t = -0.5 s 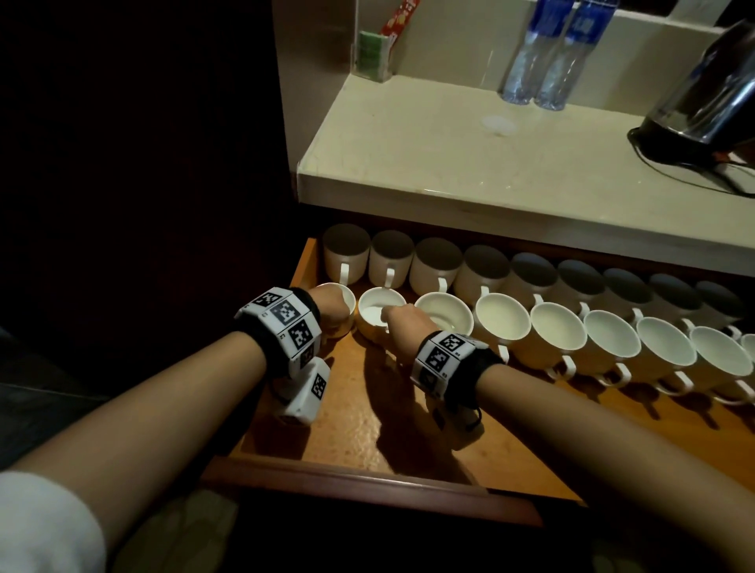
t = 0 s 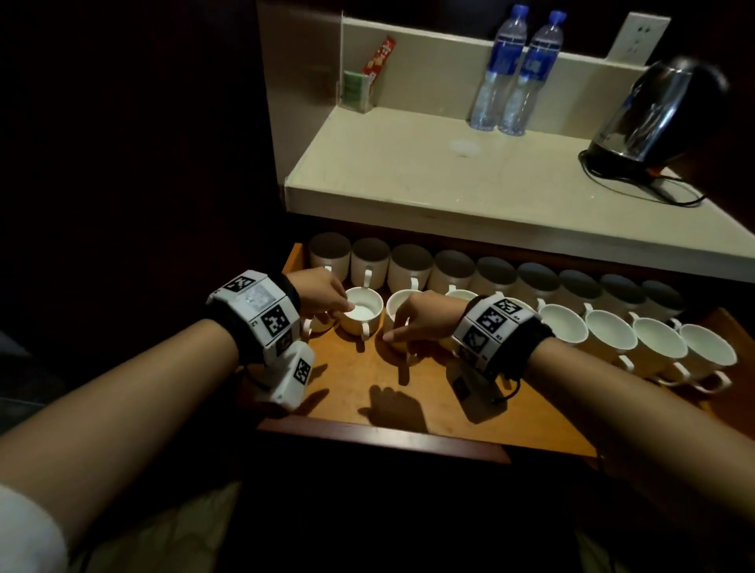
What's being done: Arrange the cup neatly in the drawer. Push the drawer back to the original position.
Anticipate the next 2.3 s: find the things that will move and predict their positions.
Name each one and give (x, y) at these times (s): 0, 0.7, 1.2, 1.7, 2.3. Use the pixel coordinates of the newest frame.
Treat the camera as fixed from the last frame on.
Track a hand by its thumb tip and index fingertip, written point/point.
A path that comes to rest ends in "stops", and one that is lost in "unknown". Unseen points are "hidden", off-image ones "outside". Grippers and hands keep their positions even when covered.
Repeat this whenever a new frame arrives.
wooden drawer: (484, 366) (515, 377) (512, 340) (473, 283) (453, 266)
small white cup: (326, 311) (339, 334) (339, 334) hidden hidden
small white cup: (362, 311) (386, 337) (386, 337) hidden hidden
left hand: (355, 305)/(346, 303) (408, 452)/(401, 384) (404, 376)/(405, 263) (415, 283)/(411, 186) (408, 233)/(413, 187)
right hand: (382, 336)/(396, 338) (451, 454)/(449, 426) (453, 380)/(438, 275) (440, 283)/(468, 205) (457, 248)/(464, 204)

